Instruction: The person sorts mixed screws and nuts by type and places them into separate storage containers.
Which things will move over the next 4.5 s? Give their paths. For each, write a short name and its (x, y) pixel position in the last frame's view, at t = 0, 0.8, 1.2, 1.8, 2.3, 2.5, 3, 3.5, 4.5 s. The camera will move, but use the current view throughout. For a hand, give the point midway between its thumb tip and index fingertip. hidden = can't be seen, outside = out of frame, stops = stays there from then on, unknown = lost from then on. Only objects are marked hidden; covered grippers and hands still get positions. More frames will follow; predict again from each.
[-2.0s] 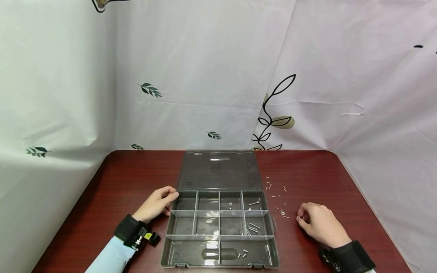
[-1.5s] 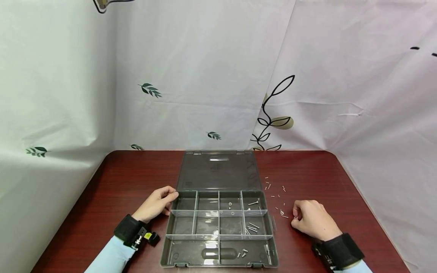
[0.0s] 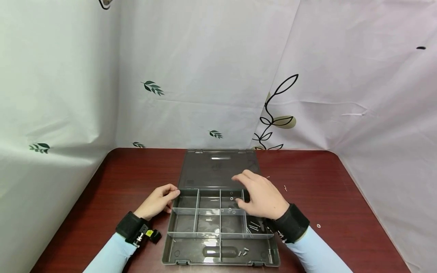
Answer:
small silver nut: hidden hidden hidden hidden (282, 210) (281, 210) (270, 200) (237, 197) hidden
right hand: (236, 191) (273, 200) (281, 205) (288, 212) (287, 213) (286, 213) (273, 203) (240, 198) (305, 214)

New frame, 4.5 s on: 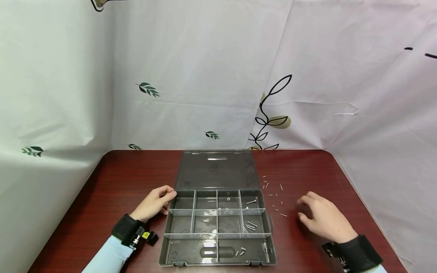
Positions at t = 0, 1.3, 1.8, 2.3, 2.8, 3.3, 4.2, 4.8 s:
small silver nut: hidden (290, 210) (245, 196) (238, 195) (229, 205) stops
right hand: (301, 212) (295, 214) (249, 200) (240, 197) (233, 186) (271, 181) (286, 187) (285, 187)

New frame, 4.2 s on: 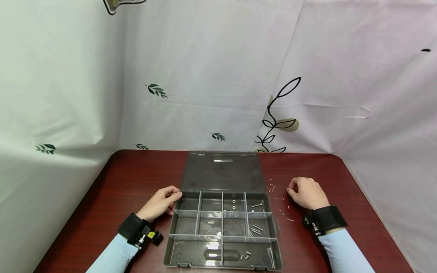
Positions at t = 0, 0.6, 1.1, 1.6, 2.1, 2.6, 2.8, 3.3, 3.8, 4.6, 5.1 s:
tiny silver screw: hidden (288, 189) (287, 190) (287, 187) (264, 193) (243, 216) (240, 220) hidden hidden hidden hidden
right hand: (293, 191) (292, 191) (294, 193) (294, 188) (269, 195) (247, 220) (244, 224) (235, 218) (267, 190) (297, 195) (296, 197)

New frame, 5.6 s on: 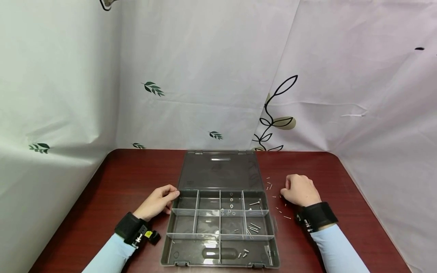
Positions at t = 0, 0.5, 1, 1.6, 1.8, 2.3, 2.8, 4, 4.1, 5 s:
tiny silver screw: (284, 190) (263, 197) (246, 217) hidden hidden hidden hidden hidden hidden hidden
thin silver screw: (270, 187) (270, 187) (270, 187) (270, 187) hidden hidden hidden (278, 191) (280, 191) (262, 198)
right hand: (290, 192) (270, 199) (252, 220) (237, 215) (246, 205) (270, 184) (271, 188) (283, 194) (284, 194) (267, 200)

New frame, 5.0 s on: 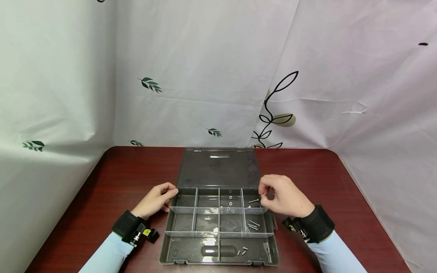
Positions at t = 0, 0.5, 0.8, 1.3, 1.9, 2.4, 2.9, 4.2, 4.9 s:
thin silver screw: (262, 196) (244, 216) hidden hidden hidden hidden hidden hidden hidden
tiny silver screw: hidden hidden hidden hidden hidden hidden (272, 193) (252, 206) (243, 214)
right hand: (267, 198) (247, 218) (236, 225) (249, 200) (269, 190) (275, 194) (277, 197) (254, 208) (246, 217)

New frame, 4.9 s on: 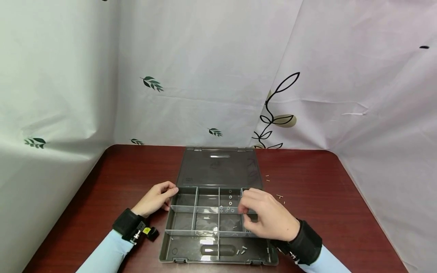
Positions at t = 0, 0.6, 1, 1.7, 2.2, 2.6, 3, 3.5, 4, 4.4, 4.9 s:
tiny silver screw: (268, 180) (268, 180) hidden hidden (272, 188) (273, 190) (273, 193) (259, 193) (246, 209) (243, 214) hidden
right hand: (246, 217) (241, 208) (259, 186) (271, 186) (276, 191) (279, 193) (280, 195) (263, 194) (250, 211) (243, 218) (239, 210)

